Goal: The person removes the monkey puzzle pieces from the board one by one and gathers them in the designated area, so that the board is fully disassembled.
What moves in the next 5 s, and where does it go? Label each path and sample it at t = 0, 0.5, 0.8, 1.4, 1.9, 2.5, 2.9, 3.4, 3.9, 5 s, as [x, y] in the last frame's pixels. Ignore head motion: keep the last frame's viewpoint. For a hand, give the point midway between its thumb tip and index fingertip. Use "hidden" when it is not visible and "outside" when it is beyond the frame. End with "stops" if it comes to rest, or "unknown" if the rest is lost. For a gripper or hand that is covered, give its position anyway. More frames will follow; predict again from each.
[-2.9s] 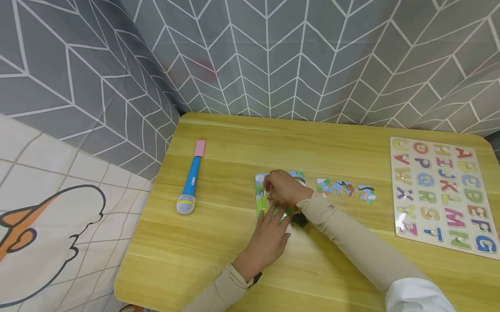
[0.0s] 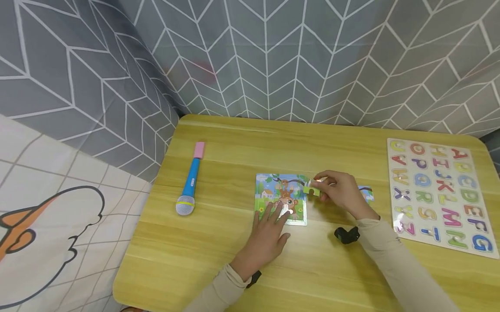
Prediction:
puzzle piece with house picture: [314, 189] [323, 204] [324, 208] [325, 205] [324, 204] [323, 206] [323, 206] hidden hidden hidden
right hand: [311, 183] [329, 201] [330, 206] [332, 207] [330, 206] [336, 193] [304, 186] [279, 188] stops

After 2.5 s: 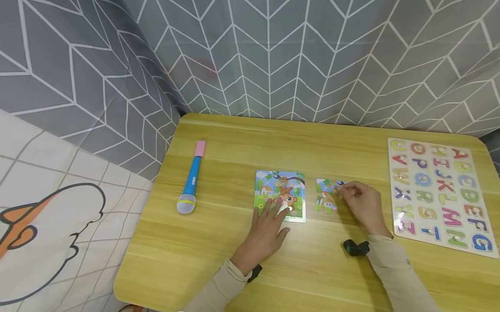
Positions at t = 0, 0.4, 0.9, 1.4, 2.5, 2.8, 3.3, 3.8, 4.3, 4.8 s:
right hand: [336, 192] [305, 185] [280, 187] [277, 189] [276, 189] [276, 191] [274, 190] [276, 188] [273, 189] [282, 185]

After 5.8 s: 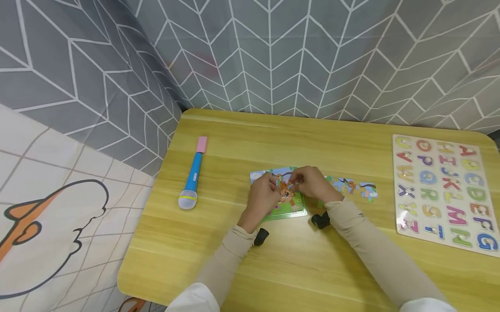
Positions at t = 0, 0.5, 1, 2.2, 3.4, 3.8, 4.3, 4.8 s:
left hand: [276, 186] [277, 187] [277, 185] [275, 181] [270, 181] [264, 175] [273, 183] [286, 190]
right hand: [289, 188] [288, 190] [286, 189] [283, 187] [281, 189] [278, 185] [284, 182] [291, 193]

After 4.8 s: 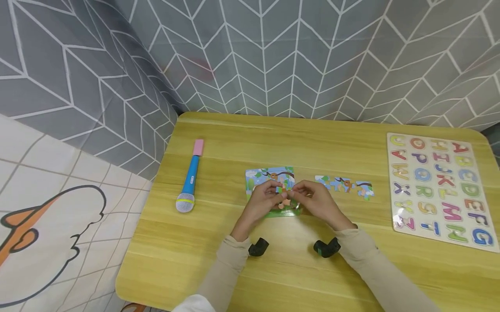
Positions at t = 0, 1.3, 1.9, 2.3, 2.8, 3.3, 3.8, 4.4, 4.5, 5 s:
puzzle piece with monkey face: [284, 196] [345, 209] stops
puzzle piece with monkey eye and leaves: hidden [288, 192] [288, 192] [283, 191] [279, 191] [276, 187] [276, 187] [322, 184] [333, 194] [367, 209]
left hand: [283, 191] [260, 198] [266, 200] [259, 199] stops
right hand: [288, 193] [354, 203] [306, 190] [286, 194] [280, 197] [271, 188] [273, 188] [327, 181] [339, 185] [376, 202]

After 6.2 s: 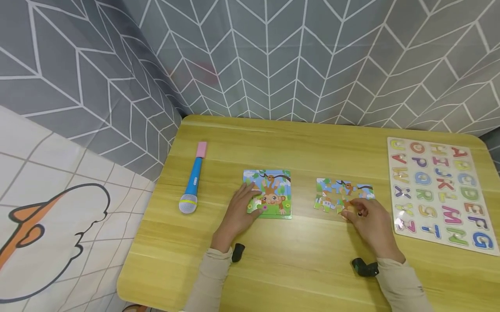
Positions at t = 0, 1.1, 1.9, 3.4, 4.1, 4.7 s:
green corner puzzle piece with flowers: [255, 205] [255, 205] [267, 211] [271, 211] [303, 214] [320, 222]
left hand: [260, 203] [259, 206] [262, 205] [268, 202] [273, 206] [274, 211]
right hand: [346, 209] [272, 210] [272, 210] [273, 211] [305, 215] [320, 221]

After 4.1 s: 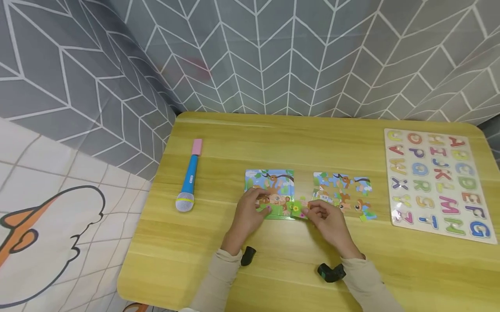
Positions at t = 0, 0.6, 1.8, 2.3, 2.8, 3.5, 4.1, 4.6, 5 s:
green corner puzzle piece with flowers: [299, 210] [316, 217] stops
right hand: [302, 210] [317, 215] [317, 217] [297, 210] [280, 211] [279, 216] [278, 221] [277, 218] [283, 212]

